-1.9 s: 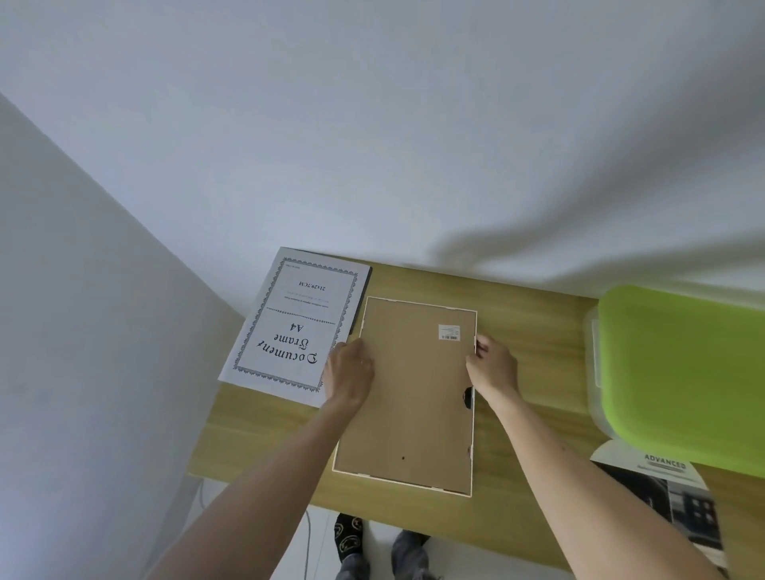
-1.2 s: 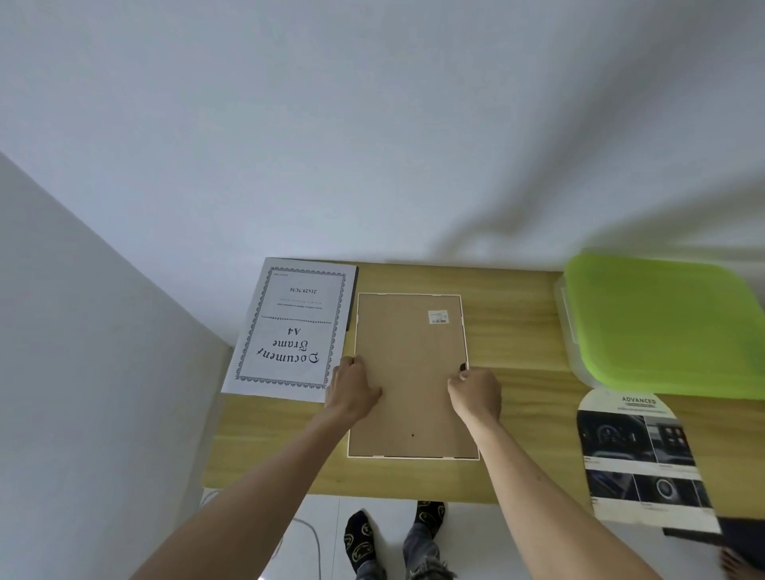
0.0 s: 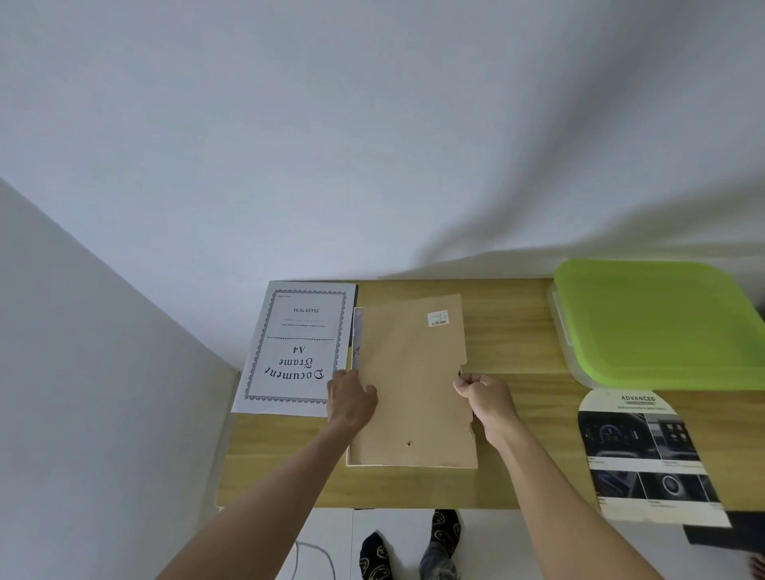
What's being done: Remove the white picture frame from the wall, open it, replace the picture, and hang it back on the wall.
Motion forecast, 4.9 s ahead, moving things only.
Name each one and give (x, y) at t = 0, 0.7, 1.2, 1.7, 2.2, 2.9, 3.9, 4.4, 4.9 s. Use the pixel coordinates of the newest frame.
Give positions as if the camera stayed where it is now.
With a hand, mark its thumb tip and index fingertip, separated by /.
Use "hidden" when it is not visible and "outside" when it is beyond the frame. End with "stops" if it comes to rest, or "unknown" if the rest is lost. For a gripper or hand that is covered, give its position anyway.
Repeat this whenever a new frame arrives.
large brown backing board: (412, 381) (488, 386) (523, 381) (519, 375) (519, 373) stops
dark car interior picture: (357, 335) (357, 335) (357, 335) (357, 335) (357, 335) (357, 335) (357, 335) (396, 381) (396, 383)
left hand: (368, 390)/(361, 390) (443, 377)/(446, 370) (478, 383)/(479, 386) (501, 398)/(491, 392) (507, 389)/(489, 365) (315, 384)/(295, 348) (376, 409)/(356, 351) (362, 387)/(355, 346) (361, 389)/(356, 347)
right hand: (460, 390)/(456, 386) (532, 397)/(533, 386) (576, 392)/(573, 380) (562, 399)/(566, 384) (536, 386)/(543, 364) (341, 379)/(346, 348) (389, 363)/(423, 342) (412, 373)/(438, 347) (426, 353)/(444, 341)

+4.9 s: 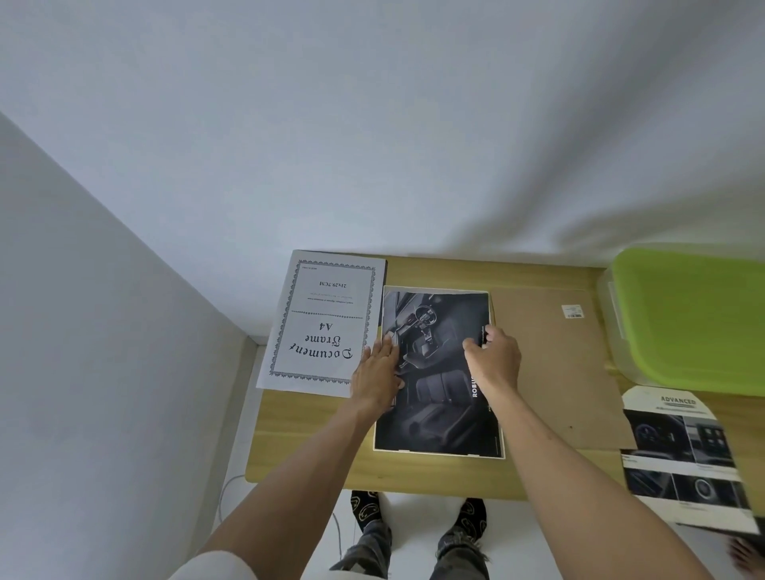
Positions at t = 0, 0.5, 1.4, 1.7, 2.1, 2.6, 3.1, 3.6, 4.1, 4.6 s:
dark car interior picture: (438, 372) (442, 366) (588, 449) (668, 453) (699, 462) (713, 459) (708, 457) (682, 428) stops
left hand: (396, 373)/(392, 330) (407, 368)/(388, 330) (559, 422)/(548, 400) (599, 436)/(583, 410) (629, 430)/(622, 411) (689, 473)/(675, 428) (684, 474)/(671, 431) (567, 414)/(547, 388) (357, 374)/(341, 349) (323, 386)/(309, 357)
right hand: (468, 342)/(485, 329) (484, 347)/(481, 345) (688, 426)/(679, 399) outside outside (758, 463)/(763, 429) (732, 461)/(738, 426) (631, 422)/(627, 386) (413, 378)/(413, 346) (349, 399)/(349, 355)

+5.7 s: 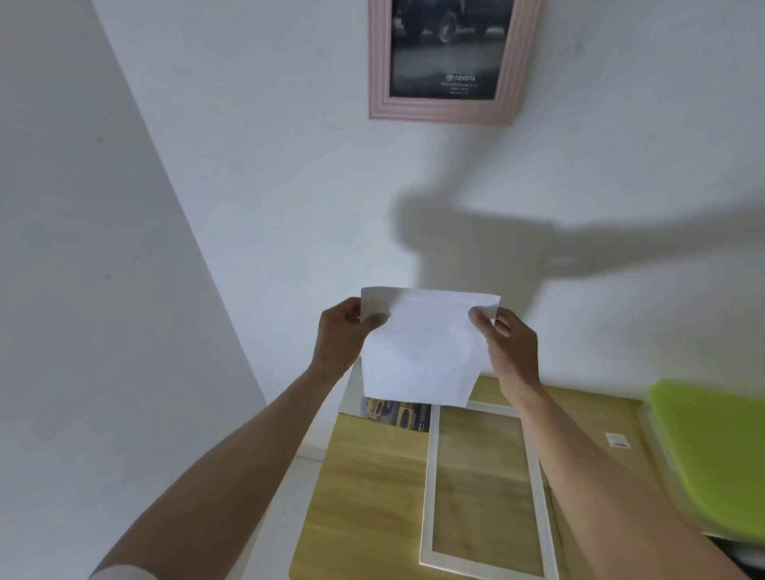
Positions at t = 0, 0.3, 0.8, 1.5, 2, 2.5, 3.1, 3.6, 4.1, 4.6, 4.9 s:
large brown backing board: (604, 478) (604, 478) (604, 478) (604, 478) (604, 478) (604, 478) (609, 498) (599, 497) (520, 467) (484, 481) (484, 487)
"Document Frame A4" paper sheet: (424, 344) (451, 359) (484, 448) (485, 485) (486, 484) (485, 483) (485, 483) (485, 483) (485, 483) hidden hidden
left hand: (386, 319)/(379, 313) (407, 309)/(396, 294) (442, 441)/(438, 409) (441, 477)/(431, 443) (434, 471)/(433, 447) (485, 460)/(477, 439) (598, 511)/(570, 491) (564, 499)/(544, 469) (479, 481)/(469, 441) (441, 499)/(431, 455) (441, 505)/(437, 472)
right hand: (475, 313)/(476, 314) (501, 347)/(507, 331) (539, 472)/(532, 438) (525, 496)/(530, 474) (523, 495)/(529, 476) (567, 488)/(577, 465) (663, 534)/(670, 512) (648, 524)/(659, 507) (564, 520)/(575, 484) (526, 530)/(540, 495) (527, 538)/(540, 506)

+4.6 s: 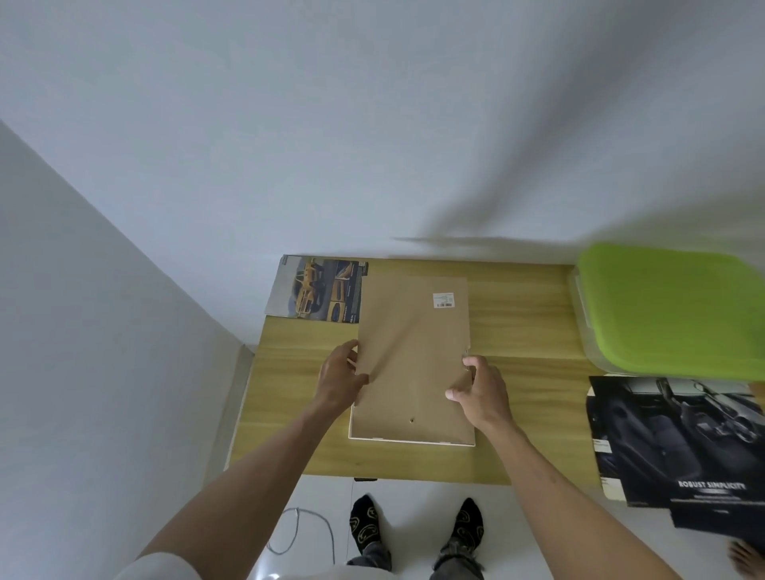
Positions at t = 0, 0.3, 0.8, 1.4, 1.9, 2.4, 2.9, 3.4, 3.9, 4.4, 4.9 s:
large white picture frame: (412, 365) (412, 365) (412, 365) (412, 365) (412, 365) (413, 365) (439, 353) (492, 303) (636, 332) (749, 147) outside
large brown backing board: (414, 359) (412, 364) (412, 367) (412, 364) (413, 359) (411, 363) (437, 353) (514, 313) hidden hidden hidden
"Document Frame A4" paper sheet: hidden hidden hidden hidden hidden hidden hidden hidden (611, 323) (716, 140) outside
left hand: (368, 382)/(359, 343) (369, 387)/(366, 359) (377, 382)/(366, 362) (372, 384)/(388, 309) (374, 384)/(389, 308) (373, 358)/(362, 344) (399, 334)/(392, 318) (475, 284)/(470, 294) (727, 309)/(686, 267) (587, 6)/outside outside
right hand: (449, 396)/(464, 365) (449, 402)/(464, 373) (449, 401)/(464, 376) (447, 401)/(441, 319) (445, 398)/(437, 316) (447, 363)/(458, 328) (475, 335)/(497, 324) (540, 245)/(550, 227) (739, 218)/(708, 219) outside outside

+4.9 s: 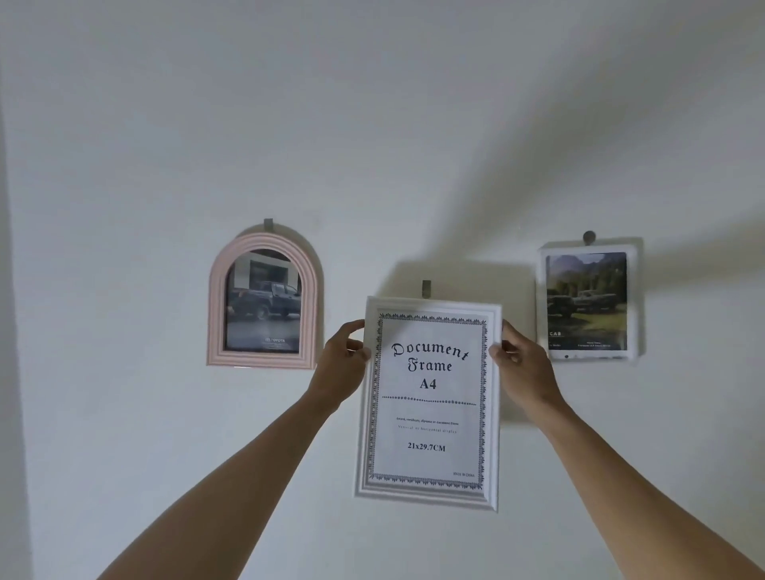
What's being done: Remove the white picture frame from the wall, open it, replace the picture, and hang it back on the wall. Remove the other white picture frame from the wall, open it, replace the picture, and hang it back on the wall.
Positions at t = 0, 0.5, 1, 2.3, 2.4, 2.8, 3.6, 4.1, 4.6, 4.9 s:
large white picture frame: (430, 402) (419, 377) (420, 373) stops
"Document Frame A4" paper sheet: (429, 401) (418, 377) (419, 374) (424, 374) (424, 374) (421, 367) stops
small white picture frame: (587, 301) (587, 301) (587, 301) (587, 301) (587, 301) (587, 301) (582, 306) (577, 315) (477, 384) (406, 455)
left hand: (364, 351)/(370, 323) (356, 342)/(362, 320) (362, 340)/(364, 325) (368, 331)/(361, 317) (369, 331)/(360, 316) (393, 317)/(380, 292) (549, 318)/(542, 306) (541, 321)/(538, 308) (435, 389)/(428, 377) (358, 460)/(351, 450)
right hand: (493, 346)/(479, 325) (476, 333)/(470, 308) (476, 336)/(479, 327) (480, 346)/(484, 337) (480, 345)/(486, 336) (510, 325)/(521, 312) (629, 305)/(636, 287) (625, 317)/(634, 297) (521, 384)/(532, 362) (448, 455)/(459, 430)

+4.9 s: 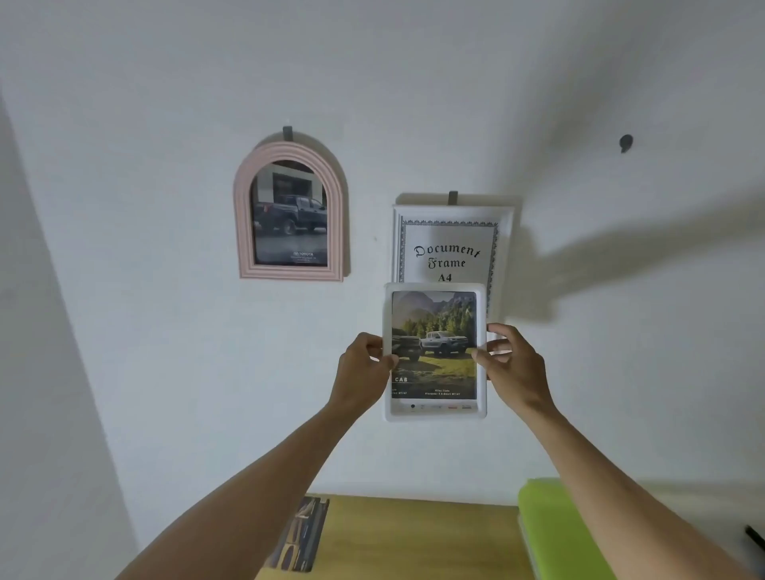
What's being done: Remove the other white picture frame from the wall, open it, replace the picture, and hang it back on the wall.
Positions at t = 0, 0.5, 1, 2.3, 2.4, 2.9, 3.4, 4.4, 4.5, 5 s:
small white picture frame: (435, 350) (365, 496) (365, 523) outside outside outside stops
small taped brown backing board: hidden hidden (360, 508) outside outside outside outside outside outside outside
left hand: (394, 354)/(386, 347) (336, 504)/(328, 493) (375, 570)/(368, 547) outside/(346, 548) outside/(342, 557) outside outside outside/(436, 574) outside/(440, 568) outside/(442, 576)
right hand: (474, 349)/(484, 329) (403, 500)/(419, 476) (384, 492)/(389, 481) (415, 567)/(419, 552) (414, 569)/(418, 556) outside outside outside/(513, 572) outside outside

